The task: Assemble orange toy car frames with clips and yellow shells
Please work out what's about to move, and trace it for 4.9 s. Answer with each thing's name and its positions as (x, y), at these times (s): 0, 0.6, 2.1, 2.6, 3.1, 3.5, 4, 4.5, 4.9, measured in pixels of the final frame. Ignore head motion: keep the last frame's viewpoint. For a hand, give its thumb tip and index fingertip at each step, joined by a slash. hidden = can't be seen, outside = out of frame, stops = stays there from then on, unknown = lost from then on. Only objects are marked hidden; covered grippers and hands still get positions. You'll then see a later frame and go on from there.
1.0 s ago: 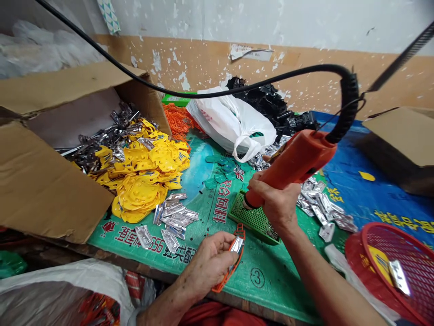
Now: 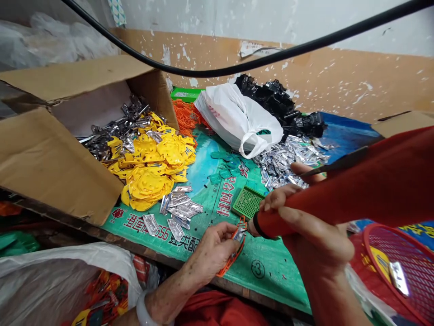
orange electric screwdriver: (359, 188) (368, 196) hidden (404, 217) (398, 219) (394, 223) (397, 224) (392, 222) (393, 219)
orange toy car frame: (233, 253) (236, 252) (238, 223) (238, 252) (242, 259) (242, 257) (243, 258) (241, 259) (242, 262)
silver clip: (239, 234) (240, 235) (241, 231) (242, 232) (245, 235) (242, 243) (242, 242) (242, 241) (245, 243)
left hand: (244, 243)/(245, 238) (248, 240)/(246, 240) (245, 244)/(256, 246) (247, 246)/(256, 249) (254, 247)/(256, 250) (252, 247)/(251, 248) (252, 247)/(251, 248) (253, 250)/(240, 218) (255, 252)/(250, 244)

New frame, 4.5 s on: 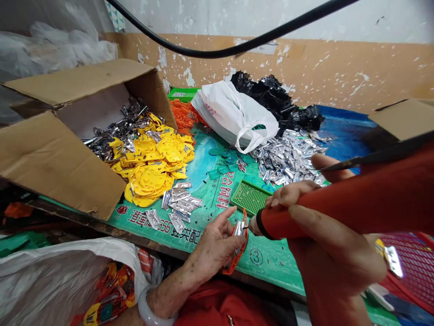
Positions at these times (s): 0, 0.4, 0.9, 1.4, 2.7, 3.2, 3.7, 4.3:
orange electric screwdriver: (359, 194) (360, 192) (361, 193) (359, 195) (354, 162) (296, 155) (291, 156) (286, 158)
silver clip: (239, 230) (242, 231) (246, 232) (245, 233) (242, 237) (240, 233) (244, 237) (241, 247)
left hand: (249, 237)/(237, 209) (251, 238)/(247, 232) (254, 243)/(251, 233) (254, 245)/(251, 236) (246, 248)/(244, 244) (246, 241)/(241, 220) (248, 245)/(255, 244) (239, 271)/(251, 237)
right hand: (288, 201)/(315, 162) (286, 200)/(311, 163) (287, 202)/(311, 166) (277, 211)/(290, 193) (281, 180)/(292, 181) (253, 171)/(260, 171) (250, 171)/(258, 170) (248, 172)/(255, 171)

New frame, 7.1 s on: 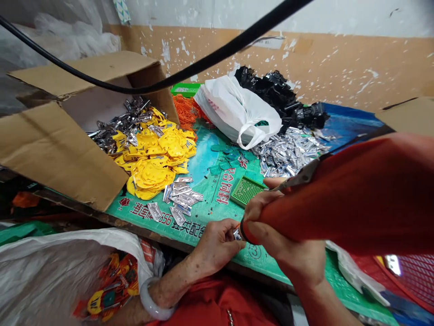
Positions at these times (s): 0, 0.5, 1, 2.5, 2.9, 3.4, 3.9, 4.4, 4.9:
orange electric screwdriver: hidden (403, 157) (350, 117) stops
orange toy car frame: hidden (238, 235) (225, 223) (201, 229) (226, 217) (252, 221) (248, 227) (247, 229) (249, 234)
silver clip: hidden hidden hidden (196, 190) (248, 222) (251, 227) (254, 233) (252, 237) (254, 245)
right hand: (242, 217)/(262, 210) (306, 180)/(313, 178) unknown

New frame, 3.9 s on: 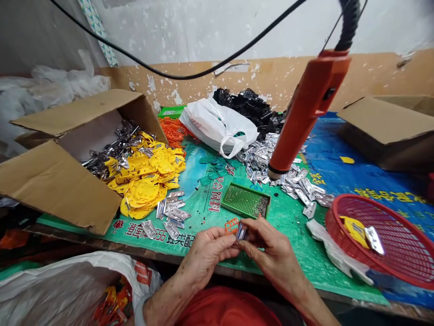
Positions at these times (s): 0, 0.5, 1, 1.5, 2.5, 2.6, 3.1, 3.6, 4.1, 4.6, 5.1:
orange toy car frame: (235, 228) (236, 231) (238, 235) (245, 232) (250, 237) (249, 236) (250, 236) (250, 236) (247, 237) (249, 233) (247, 230)
silver clip: hidden hidden hidden (235, 220) (242, 217) (242, 217) (242, 216) (244, 216) (246, 219) (252, 215) (256, 215)
silver clip: (241, 233) (241, 239) (243, 245) (241, 247) (249, 256) (249, 256) (261, 255) (254, 256) (247, 256) (250, 252) (243, 249)
left hand: (240, 235)/(236, 239) (238, 239)/(236, 243) (241, 244)/(239, 248) (244, 256)/(249, 243) (245, 259)/(257, 257) (244, 259)/(256, 257) (238, 256)/(252, 254) (237, 254)/(251, 254) (242, 253)/(256, 256) (236, 250)/(246, 234) (233, 246)/(243, 239)
right hand: (241, 239)/(238, 224) (243, 248)/(237, 235) (248, 245)/(249, 243) (257, 251)/(257, 260) (267, 258)/(262, 256) (268, 256)/(264, 256) (268, 255)/(265, 258) (266, 253)/(264, 258) (263, 253)/(259, 250) (262, 254)/(259, 253) (261, 253)/(254, 252)

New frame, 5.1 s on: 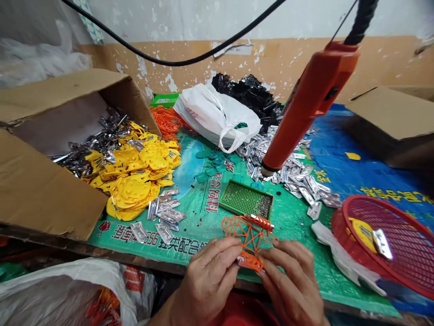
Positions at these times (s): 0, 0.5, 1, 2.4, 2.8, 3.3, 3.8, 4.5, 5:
orange electric screwdriver: (309, 107) (309, 107) (309, 107) (309, 107) (309, 107) (309, 107) (323, 88) (259, 144) (256, 146)
orange toy car frame: (250, 239) (249, 243) (247, 241) (244, 247) (238, 255) (220, 271) (215, 252) (218, 239) (221, 236)
silver clip: (260, 221) (257, 223) (254, 223) (238, 228) hidden hidden hidden hidden hidden
silver clip: (245, 262) (247, 266) (244, 264) hidden (242, 269) (227, 262) (214, 240) (217, 232) (220, 232)
left hand: (234, 259)/(246, 251) (233, 262)/(249, 248) (233, 260)/(245, 245) (233, 270)/(250, 275) (244, 273)/(249, 285) (231, 262)/(231, 264) (217, 237)/(214, 244) (220, 231)/(222, 235) (222, 229)/(223, 239)
right hand: (265, 265)/(258, 265) (267, 269)/(261, 267) (262, 266)/(257, 263) (254, 269)/(247, 269) (247, 264)/(247, 268) (228, 250)/(232, 261) (292, 125)/(309, 98) (230, 163)/(237, 146) (229, 166)/(235, 160)

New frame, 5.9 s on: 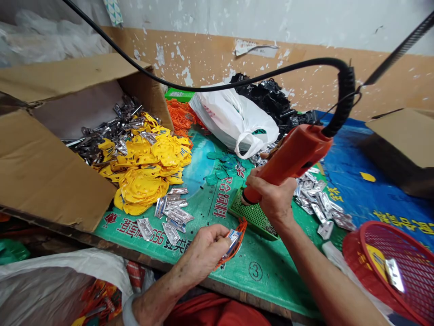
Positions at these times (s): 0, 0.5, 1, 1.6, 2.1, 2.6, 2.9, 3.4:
orange electric screwdriver: (288, 163) (313, 155) (360, 195) (349, 191) (358, 190) (389, 205) (341, 160) (293, 164)
orange toy car frame: (234, 245) (235, 244) (236, 252) (234, 256) (236, 259) (234, 260) (233, 253) (235, 253)
silver clip: (233, 240) (234, 240) (239, 243) (237, 245) (239, 248) (239, 248) (230, 245) (232, 247)
left hand: (232, 240)/(232, 249) (237, 239)/(234, 248) (241, 243)/(238, 250) (238, 245)/(235, 252) (242, 244)/(235, 252) (246, 247)/(240, 251) (235, 246)/(232, 251) (231, 250)/(233, 251)
right hand: (248, 176)/(255, 173) (261, 169)/(268, 166) (281, 215)/(297, 173) (264, 221)/(273, 199) (260, 225)/(267, 200) (270, 232)/(282, 183) (271, 180)/(280, 176) (250, 177)/(257, 176)

